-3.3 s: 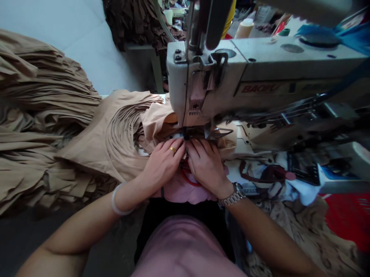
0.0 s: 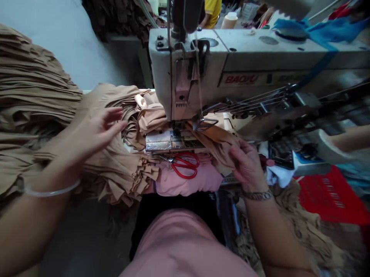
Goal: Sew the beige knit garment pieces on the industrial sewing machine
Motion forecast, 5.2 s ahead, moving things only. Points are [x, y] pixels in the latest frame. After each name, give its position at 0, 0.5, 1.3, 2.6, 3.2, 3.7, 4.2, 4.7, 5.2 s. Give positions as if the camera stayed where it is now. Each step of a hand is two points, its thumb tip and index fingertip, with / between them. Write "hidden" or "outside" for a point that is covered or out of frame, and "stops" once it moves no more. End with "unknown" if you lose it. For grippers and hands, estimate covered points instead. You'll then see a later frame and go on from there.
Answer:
beige knit garment piece: [159, 119] [154, 119] [147, 119] [150, 123] stops
left hand: [128, 127]/[128, 114] [143, 126]/[143, 123] [121, 121]/[123, 135] [168, 157]/[176, 142] [167, 152]/[174, 144] [171, 155]/[178, 143] stops
right hand: [229, 145]/[230, 140] [193, 163]/[188, 146] [188, 154]/[181, 145] [189, 154]/[187, 139] [176, 160]/[175, 160] [179, 167]/[174, 167] [190, 174]/[183, 166] [193, 152]/[184, 143] [185, 156]/[178, 143]

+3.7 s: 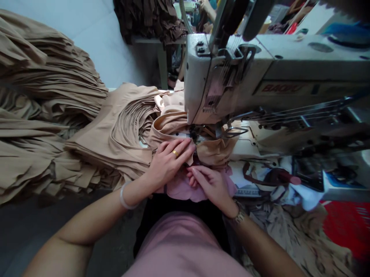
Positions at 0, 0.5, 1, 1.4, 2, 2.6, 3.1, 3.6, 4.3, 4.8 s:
beige knit garment piece: [100, 135] [100, 135] [100, 135] [100, 135] [100, 135] [100, 135] [100, 135] [100, 135] [100, 135] [149, 85]
left hand: [185, 158]/[194, 147] [182, 156]/[191, 144] [185, 156]/[192, 144] [185, 157]/[192, 146] [184, 157]/[193, 146] [185, 151]/[192, 140] [185, 155]/[193, 149] [189, 148]/[192, 142] [188, 141]/[188, 137] [154, 81]/[150, 90]
right hand: [193, 171]/[187, 171] [203, 179]/[196, 170] [208, 158]/[200, 148] [200, 161]/[194, 147] [199, 160]/[194, 146] [196, 154]/[192, 142] [199, 155]/[193, 149] [197, 147]/[192, 140] [200, 151]/[192, 145] unknown

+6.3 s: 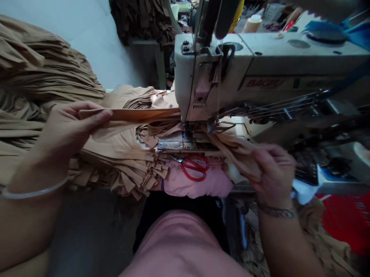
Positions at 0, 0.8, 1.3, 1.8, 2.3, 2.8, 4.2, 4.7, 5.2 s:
beige knit garment piece: [156, 115] [164, 117] [163, 117] [163, 118] [162, 115] [161, 116] [167, 118] [167, 118] hidden
beige knit garment piece: hidden [102, 132] [102, 132] [102, 132] [102, 132] [102, 132] [111, 107] [130, 104] [157, 101]
left hand: [116, 114]/[114, 117] [180, 156]/[188, 143] [181, 155]/[188, 144] [180, 154]/[187, 143] [181, 149]/[188, 138] [182, 151]/[189, 144] [141, 87]/[140, 89] unknown
right hand: [249, 151]/[250, 155] [198, 154]/[194, 145] [195, 154]/[190, 143] [195, 156]/[189, 145] [192, 149]/[190, 138] [194, 150]/[188, 146] [213, 131]/[208, 132] unknown

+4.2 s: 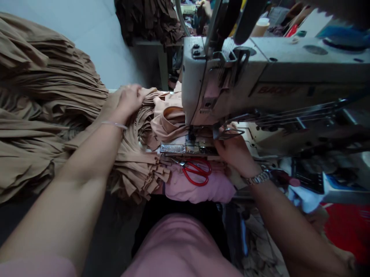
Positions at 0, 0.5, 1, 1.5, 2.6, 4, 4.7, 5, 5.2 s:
beige knit garment piece: [113, 108] [133, 106] [161, 104] [163, 119] [169, 118] stops

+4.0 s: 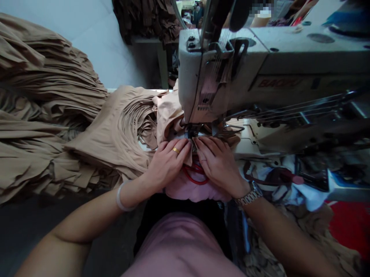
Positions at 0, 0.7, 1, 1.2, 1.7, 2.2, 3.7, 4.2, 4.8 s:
beige knit garment piece: [103, 133] [103, 133] [103, 133] [103, 133] [103, 133] [103, 133] [113, 106] [141, 126] [157, 112]
left hand: [183, 155]/[190, 143] [182, 155]/[191, 142] [182, 152]/[190, 141] [182, 151]/[190, 140] [182, 154]/[190, 149] [183, 149]/[190, 142] [143, 96]/[141, 97] [173, 85]/[175, 86] [130, 115]/[132, 116]
right hand: [199, 154]/[195, 140] [198, 158]/[193, 142] [198, 156]/[192, 143] [196, 155]/[192, 141] [199, 156]/[191, 151] [196, 150]/[189, 140] unknown

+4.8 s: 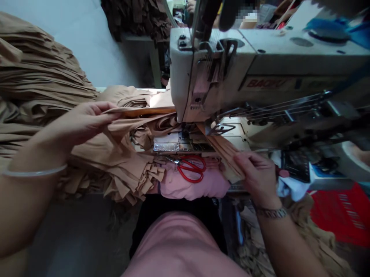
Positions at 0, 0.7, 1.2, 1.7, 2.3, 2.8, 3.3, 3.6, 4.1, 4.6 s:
beige knit garment piece: [150, 112] [155, 116] [160, 116] [160, 116] [158, 118] stops
left hand: [122, 116]/[124, 117] [116, 124]/[116, 125] [180, 156]/[179, 139] [185, 152]/[190, 140] [171, 154]/[183, 142] [179, 155]/[186, 146] [178, 153]/[184, 142] stops
right hand: [235, 150]/[235, 158] [276, 152]/[259, 141] [200, 157]/[191, 145] [201, 159]/[192, 150] [200, 161]/[191, 148] [197, 160]/[190, 146] [196, 155]/[190, 143] [192, 158]/[187, 145] [191, 157]/[187, 144] [190, 153]/[185, 143]

